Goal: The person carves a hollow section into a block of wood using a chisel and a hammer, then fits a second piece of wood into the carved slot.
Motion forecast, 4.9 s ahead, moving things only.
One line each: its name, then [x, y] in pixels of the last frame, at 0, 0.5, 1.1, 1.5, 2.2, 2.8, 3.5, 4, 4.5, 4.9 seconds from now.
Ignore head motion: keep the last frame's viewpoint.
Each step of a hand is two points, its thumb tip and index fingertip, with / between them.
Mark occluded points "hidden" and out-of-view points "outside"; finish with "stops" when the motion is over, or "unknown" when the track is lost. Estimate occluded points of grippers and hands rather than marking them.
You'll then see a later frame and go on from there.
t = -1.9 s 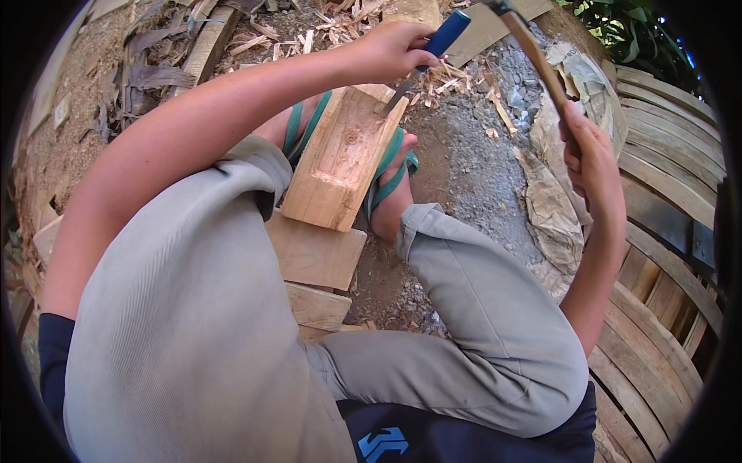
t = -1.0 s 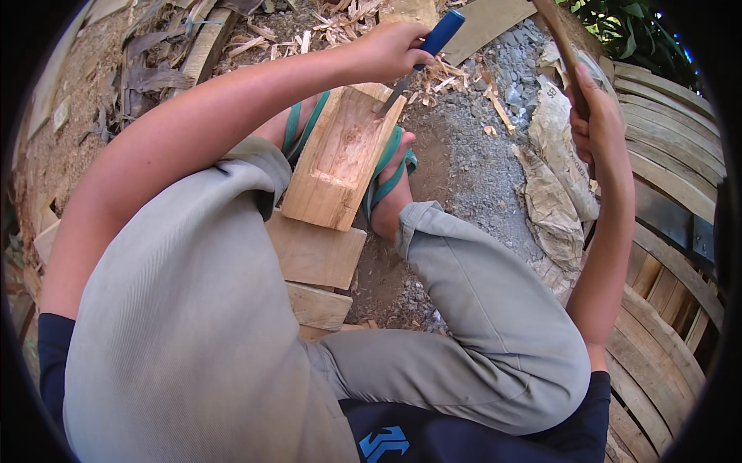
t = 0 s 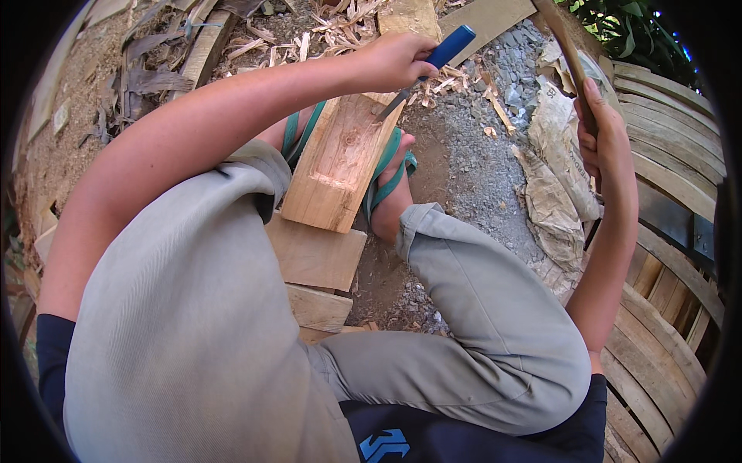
blue-handled chisel: [422, 73] [424, 76] [420, 74] [420, 78] [416, 75] [367, 58] [386, 49] [399, 63] [403, 70] [409, 73]
wooden-handled claw hammer: [573, 64] [522, 83] [552, 68] [519, 82] [518, 69] [505, 80] [491, 103] [505, 97] [505, 98] [568, 90]
left hand: [436, 72]/[439, 57] [437, 76]/[439, 59] [435, 73]/[436, 57] [432, 77]/[433, 58] [428, 72]/[426, 56] [384, 44]/[385, 33] [388, 54]/[402, 40] [397, 65]/[416, 54] [402, 74]/[423, 61] [416, 76]/[437, 63]
right hand: [586, 80]/[583, 119] [554, 102]/[554, 141] [561, 93]/[560, 131] [553, 95]/[555, 134] [537, 83]/[547, 124] [528, 104]/[530, 139] [515, 135]/[518, 149] [528, 129]/[529, 148] [528, 129]/[530, 148] [589, 130]/[582, 149]

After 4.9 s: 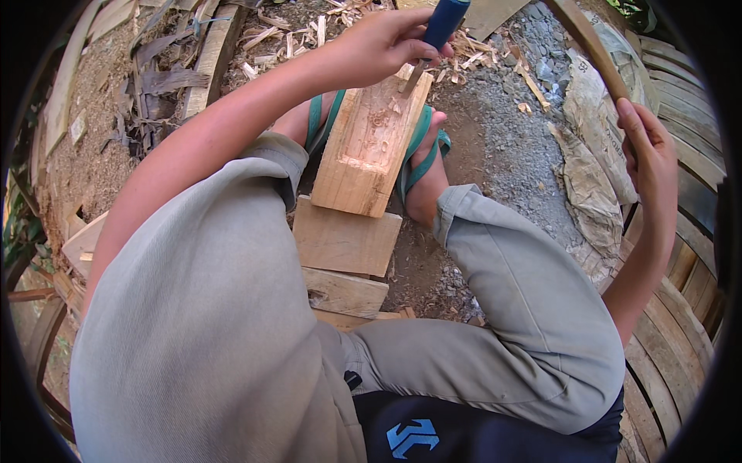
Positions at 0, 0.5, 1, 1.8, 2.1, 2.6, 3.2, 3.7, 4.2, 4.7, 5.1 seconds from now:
wooden-handled claw hammer: [598, 58] [623, 48] [556, 42] [585, 16] [574, 19] [554, 33] [585, 23] [542, 35] [542, 34] [556, 33] [539, 38]
left hand: [438, 49]/[458, 34] [440, 41]/[457, 26] [440, 40]/[454, 30] [431, 35]/[440, 25] [442, 37]/[449, 25] [442, 39]/[447, 26] [436, 40]/[448, 27] [440, 42]/[449, 31] [440, 40]/[447, 30] [442, 44]/[448, 34] [444, 41]/[439, 33]
right hand: [625, 102]/[619, 123] [629, 79]/[618, 108] [591, 65]/[593, 101] [586, 21]/[596, 64] [583, 33]/[593, 76] [586, 54]/[597, 93] [593, 45]/[595, 87] [576, 55]/[589, 98] [572, 48]/[585, 88] [567, 45]/[579, 85] [563, 46]/[573, 87]

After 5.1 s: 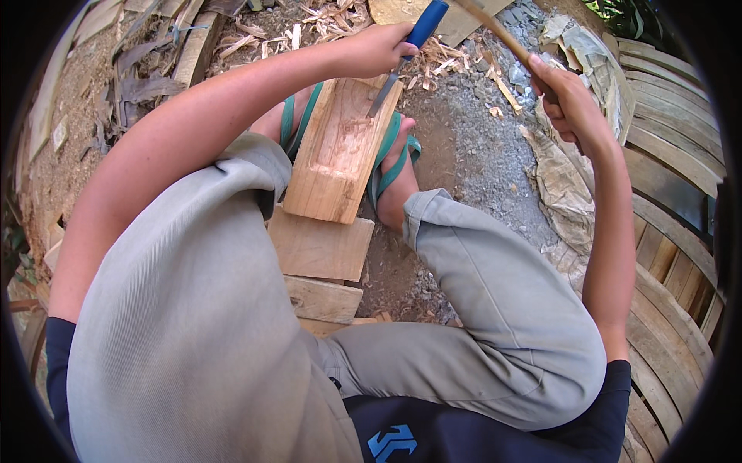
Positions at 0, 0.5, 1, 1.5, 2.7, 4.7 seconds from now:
blue-handled chisel: [406, 57] [401, 59] [371, 54] [389, 50] [386, 79] [384, 84]
wooden-handled claw hammer: [512, 44] [502, 55] [526, 66] [520, 87] [580, 114] hidden
left hand: [418, 48]/[414, 41] [411, 56]/[412, 50] [385, 50]/[390, 41] [397, 56]/[406, 30] [409, 54]/[399, 45] [410, 53]/[396, 45]
right hand: [536, 51]/[545, 91] [523, 66]/[535, 107] [543, 75]/[543, 115] [531, 92]/[531, 127] [563, 61]/[565, 105] [543, 50]/[556, 95]

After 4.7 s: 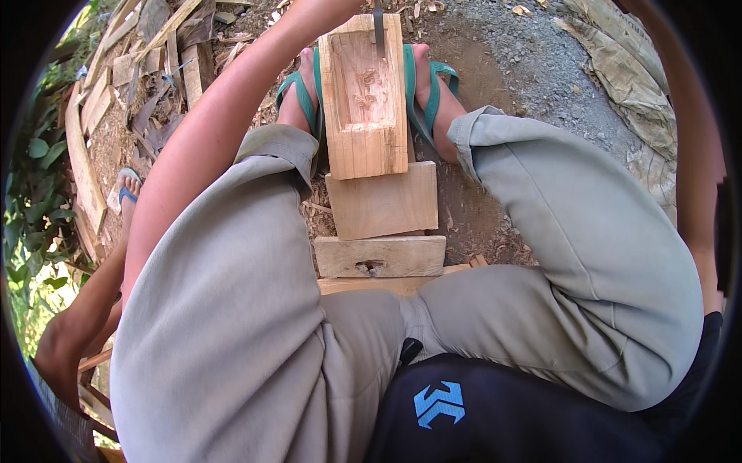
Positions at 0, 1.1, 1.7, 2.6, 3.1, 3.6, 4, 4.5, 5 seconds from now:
blue-handled chisel: [379, 28] [296, 3] hidden hidden hidden hidden hidden hidden hidden
wood block with carved hollow: [364, 97] [364, 97] [364, 97] [364, 97] [364, 97] [358, 84] [358, 85] [417, 52] [386, 68]
right hand: outside outside/[538, 3] unknown

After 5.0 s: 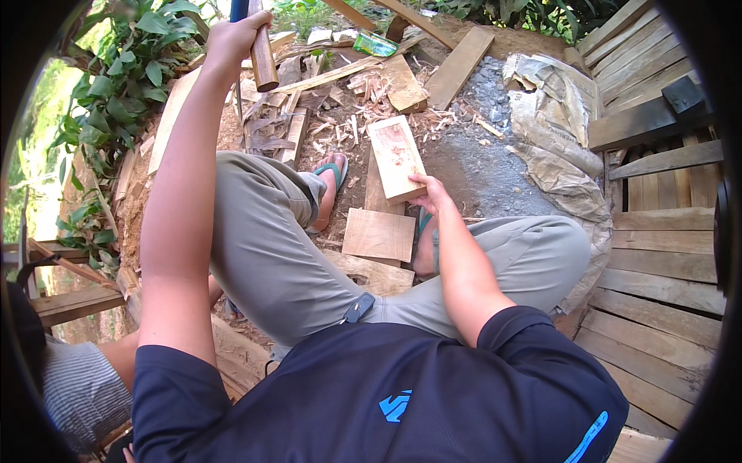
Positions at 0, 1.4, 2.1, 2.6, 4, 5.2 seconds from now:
blue-handled chisel: [238, 46] [245, 40] [244, 42] [232, 50] [235, 94] [243, 87]
wooden-handled claw hammer: [261, 42] [273, 39] [267, 41] [253, 48] [267, 77] [275, 64]
wood block with carved hollow: [398, 159] [430, 90] [397, 148] [386, 166] stops
left hand: [267, 19]/[258, 30] [273, 13]/[264, 29] [274, 17]/[263, 33] [265, 23]/[256, 34] [273, 13]/[265, 17] [283, 18]/[274, 21]
right hand: [407, 176]/[406, 177] [446, 114]/[444, 97] [405, 157]/[403, 162] [373, 195]/[398, 175] [435, 126]/[436, 115] [428, 134]/[444, 120]

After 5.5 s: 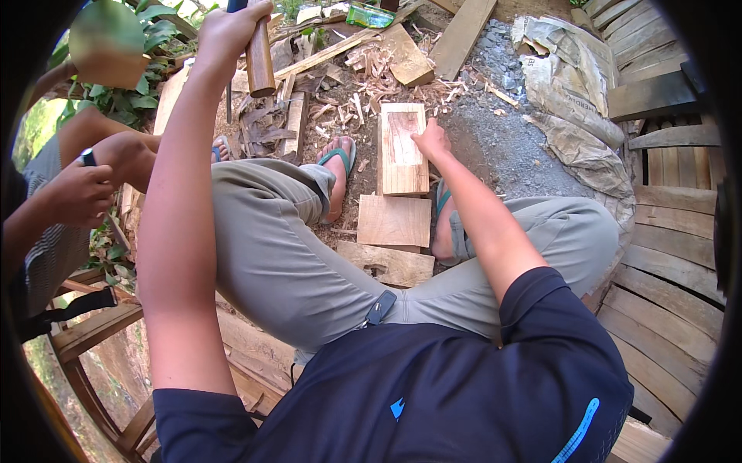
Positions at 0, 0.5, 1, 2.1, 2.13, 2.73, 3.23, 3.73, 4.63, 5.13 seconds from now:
blue-handled chisel: [232, 49] [236, 39] [249, 41] hidden hidden [259, 104] [284, 39] [288, 36] [301, 27] [298, 29]
wooden-handled claw hammer: [257, 44] [258, 41] [273, 38] [271, 75] [271, 79] [290, 86] [295, 59] [298, 57] [303, 66] [298, 68]
left hand: [272, 8]/[262, 20] [274, 10]/[266, 24] [290, 19]/[280, 31] [316, 32]/[309, 38] [321, 34]/[313, 42] [332, 37]/[319, 42] [320, 39]/[304, 49] [324, 39]/[310, 46] [338, 34]/[317, 43] [337, 36]/[317, 48]
right hand: [414, 136]/[430, 128] [420, 134]/[428, 131] [417, 135]/[429, 130] [453, 185]/[454, 187] [453, 194]/[454, 196] [606, 177]/[598, 164] unknown

